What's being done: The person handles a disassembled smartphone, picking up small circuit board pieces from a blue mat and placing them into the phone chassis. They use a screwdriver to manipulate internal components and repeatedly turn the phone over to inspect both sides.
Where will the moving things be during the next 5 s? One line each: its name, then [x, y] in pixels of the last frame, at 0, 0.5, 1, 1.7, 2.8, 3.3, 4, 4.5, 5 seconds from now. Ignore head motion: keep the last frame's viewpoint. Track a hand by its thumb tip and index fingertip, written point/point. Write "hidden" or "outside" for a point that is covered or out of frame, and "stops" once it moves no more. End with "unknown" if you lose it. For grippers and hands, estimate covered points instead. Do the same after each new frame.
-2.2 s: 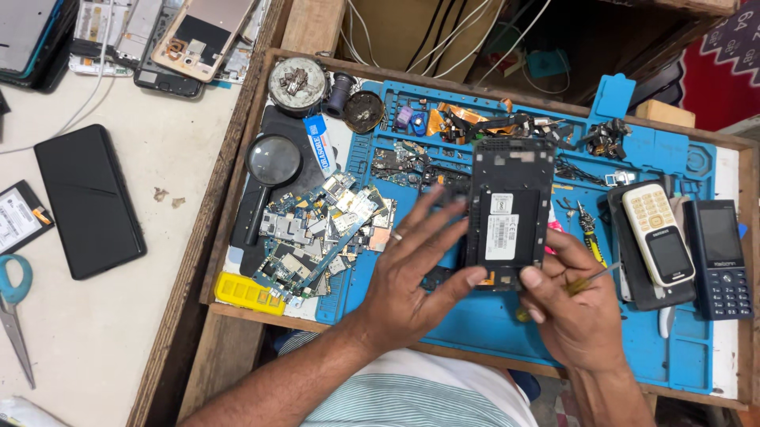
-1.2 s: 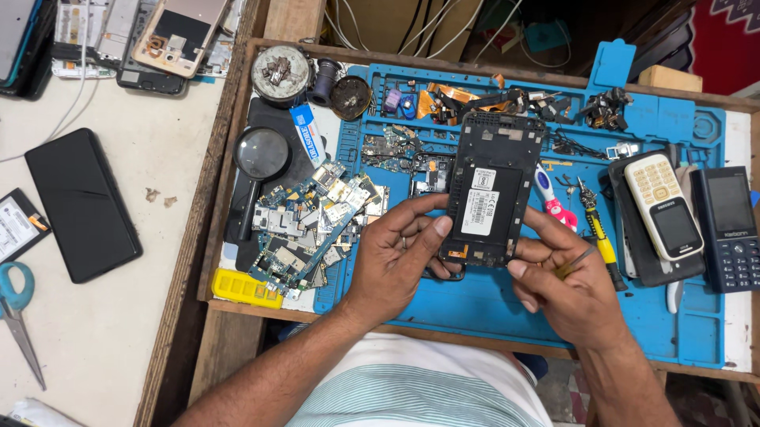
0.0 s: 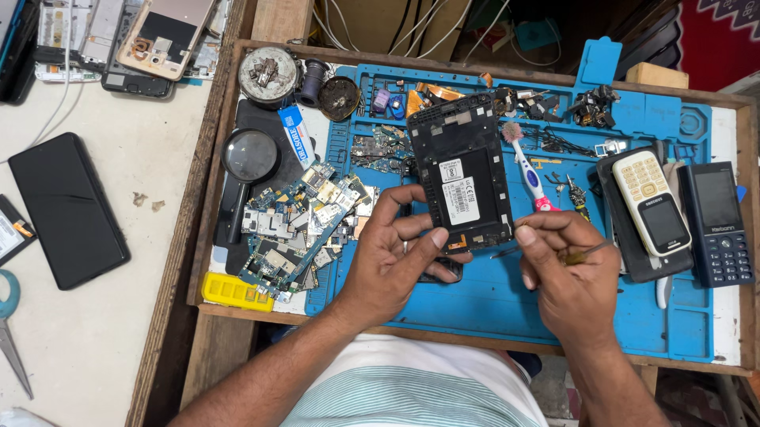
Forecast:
black smartphone display chassis with white label: [461, 176] [463, 171] [472, 174] [480, 181] [416, 212] [433, 220] [483, 191] [470, 192] [382, 186]
translucent yellow screwdriver: [572, 256] [564, 258] [554, 265] [557, 268] hidden [511, 244] [554, 244] [513, 272] [500, 289]
left hand: [441, 233]/[433, 196] [438, 228]/[431, 193] [438, 234]/[434, 194] [438, 232]/[435, 192] [388, 195]/[396, 198] [402, 200]/[413, 203] [448, 234]/[440, 168] [468, 258]/[449, 171] [320, 165]/[422, 180]
right hand: [524, 234]/[521, 228] [532, 230]/[522, 227] [502, 251]/[509, 224] [501, 257]/[512, 229] [479, 231]/[449, 236] [474, 245]/[466, 255] [517, 225]/[492, 220] [469, 259]/[478, 228] [456, 269]/[455, 248]

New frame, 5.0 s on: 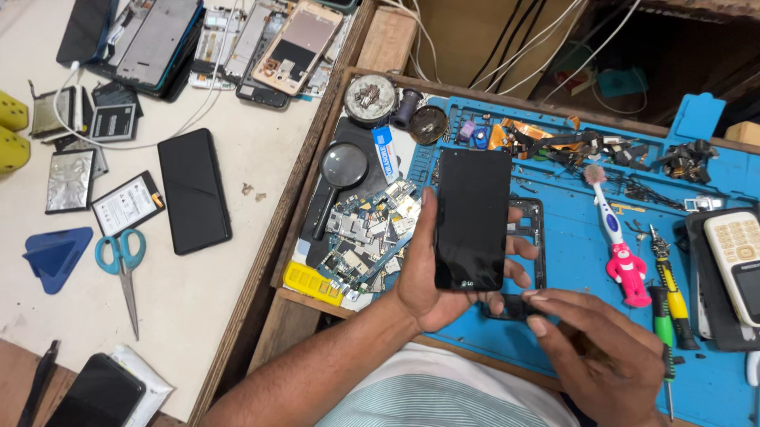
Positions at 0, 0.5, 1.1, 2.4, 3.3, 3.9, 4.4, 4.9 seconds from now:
black smartphone display chassis with white label: [473, 219] [473, 222] [475, 225] [581, 229] [637, 221] [603, 242] [573, 250] [565, 252]
black plastic phone midframe: [517, 259] [517, 259] [517, 259] [517, 259] [534, 265] [537, 244] [527, 263] [511, 265]
translucent yellow screwdriver: [589, 349] [598, 348] [603, 344] [637, 314] [677, 315] [658, 319] [630, 315] hidden
left hand: [416, 191]/[515, 219] [420, 189]/[516, 222] [421, 191]/[520, 225] [524, 249]/[509, 221] [505, 235]/[490, 205] [502, 203]/[513, 192] [501, 232]/[510, 216] [498, 229]/[516, 189]
right hand: [539, 317]/[540, 295] [546, 316]/[551, 298] [549, 313]/[553, 295] [603, 280]/[594, 258] [653, 273]/[650, 252] [663, 276]/[640, 258] [626, 276]/[602, 261] [605, 300]/[616, 283]

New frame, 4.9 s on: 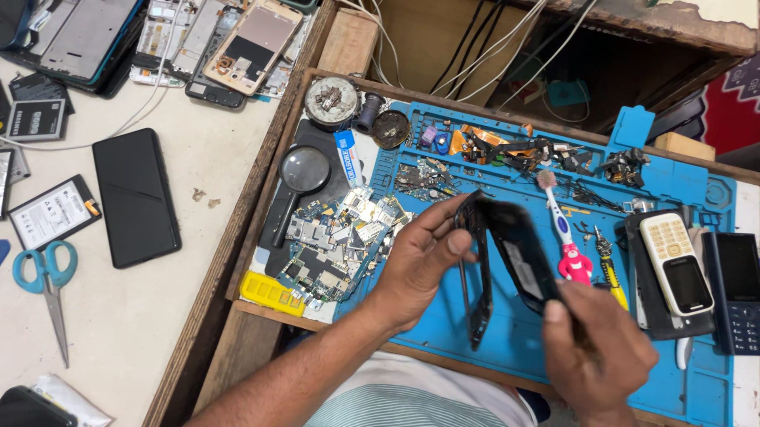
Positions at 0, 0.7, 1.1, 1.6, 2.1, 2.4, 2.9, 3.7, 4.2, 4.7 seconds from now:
black smartphone display chassis with white label: [520, 255] [475, 285] [470, 281] [468, 276] [512, 249] [505, 229] [491, 233] [523, 255] [511, 301] [528, 317]
black plastic phone midframe: [476, 268] [460, 287] [453, 283] [457, 279] [509, 251] [505, 228] [492, 233] [522, 255] [509, 301] [525, 320]
translucent yellow screwdriver: hidden hidden hidden hidden [578, 341] [568, 315] [565, 316] [584, 312] [596, 331] [605, 353]
left hand: [461, 235]/[475, 197] [437, 224]/[489, 201] [422, 208]/[485, 193] [428, 211]/[481, 198] [442, 216]/[455, 183] [445, 197]/[451, 166] [453, 201]/[462, 193] [489, 260]/[494, 267] [501, 280]/[511, 270] [523, 322]/[531, 302]
right hand: [555, 299]/[565, 283] [446, 379]/[475, 309] [463, 357]/[485, 304] [462, 361]/[486, 306] [536, 298]/[539, 279] [532, 291]/[521, 286] [537, 289]/[533, 317] [545, 285]/[534, 300] [558, 310]/[550, 286] [547, 327]/[557, 308]

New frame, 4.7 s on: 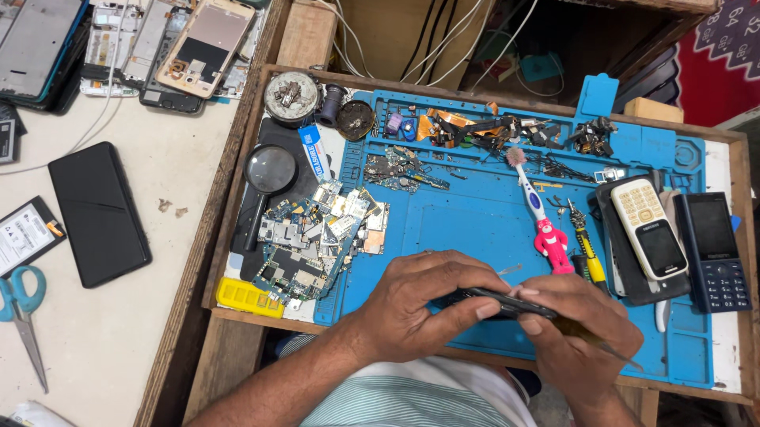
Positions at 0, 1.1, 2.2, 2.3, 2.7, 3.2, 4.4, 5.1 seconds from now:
black smartphone display chassis with white label: [499, 304] [501, 301] [486, 274] [477, 281] [501, 272] [507, 275] [489, 259] [490, 261]
black plastic phone midframe: [499, 306] [501, 304] [486, 274] [477, 281] [501, 272] [507, 275] [489, 259] [490, 261]
translucent yellow screwdriver: [578, 331] [581, 311] [571, 294] [558, 299] [571, 293] [588, 289] [595, 298] [562, 294]
left hand: [492, 311]/[499, 289] [487, 316]/[481, 299] [463, 267]/[459, 266] [457, 263]/[447, 268] [472, 264]/[456, 288] [485, 296]/[483, 290] [470, 272]/[468, 254] [467, 253]/[457, 269]
right hand: [520, 311]/[529, 291] [517, 306]/[521, 285] [529, 286]/[531, 278] [518, 302]/[516, 291] [536, 268]/[518, 279] [572, 259]/[549, 272] [552, 268]/[551, 265] [522, 272]/[520, 291]

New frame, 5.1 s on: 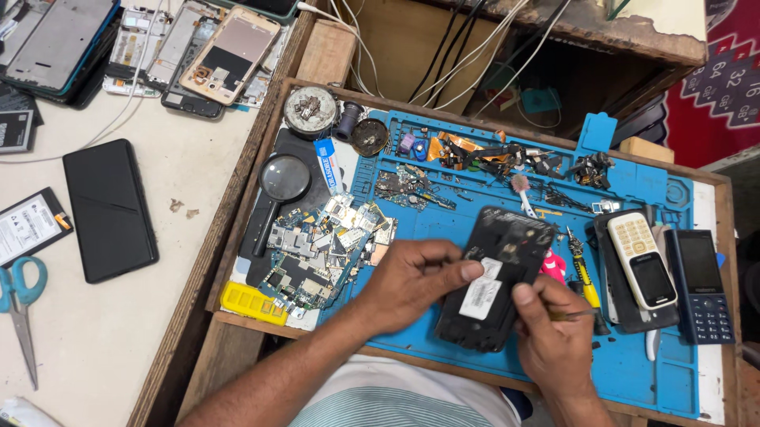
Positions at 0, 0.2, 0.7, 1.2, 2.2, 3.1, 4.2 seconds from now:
black smartphone display chassis with white label: [494, 279] [500, 281] [501, 314] [474, 325] [514, 292] [501, 260] [474, 272]
black plastic phone midframe: [494, 279] [500, 281] [501, 314] [474, 325] [514, 292] [500, 263] [474, 272]
translucent yellow screwdriver: [560, 316] [561, 317] [579, 316] [564, 331] [623, 326] [611, 293] [549, 304]
left hand: [475, 268]/[463, 284] [477, 274]/[445, 300] [482, 283]/[480, 289] [486, 291]/[485, 292] [494, 328]/[495, 278] [460, 259]/[462, 245] [455, 245]/[468, 266]
right hand: [523, 292]/[519, 310] [528, 293]/[515, 302] [550, 285]/[540, 308] [518, 303]/[514, 301] [584, 311]/[583, 303] [571, 281]/[570, 267] [509, 289]/[504, 289]

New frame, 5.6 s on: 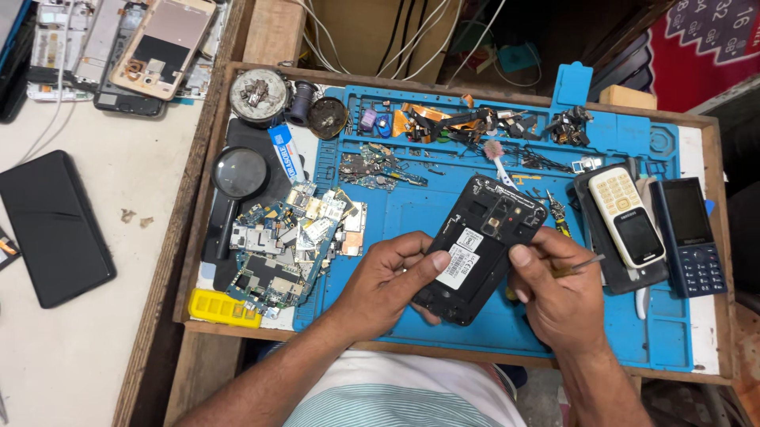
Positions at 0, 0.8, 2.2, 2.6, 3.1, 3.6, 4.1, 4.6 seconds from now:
black smartphone display chassis with white label: [479, 249] [476, 258] [464, 220] [465, 214] [461, 205] [415, 245] [390, 229] [384, 219]
black plastic phone midframe: [479, 249] [476, 258] [464, 220] [465, 214] [461, 205] [415, 245] [390, 229] [384, 219]
translucent yellow screwdriver: [558, 273] [557, 269] [530, 283] [531, 280] [531, 283] [507, 286] [481, 289] [452, 292]
left hand: [441, 259]/[452, 270] [454, 271]/[465, 275] [441, 253]/[435, 282] [446, 257]/[450, 280] [442, 256]/[435, 282] [443, 274]/[393, 171] [395, 216]/[377, 174] [371, 205]/[364, 172]
right hand: [522, 252]/[506, 235] [517, 245]/[502, 249] [495, 264]/[474, 270] [497, 260]/[478, 272] [488, 279]/[480, 273] [424, 331]/[459, 328] [419, 325]/[440, 272] [590, 265]/[619, 246]

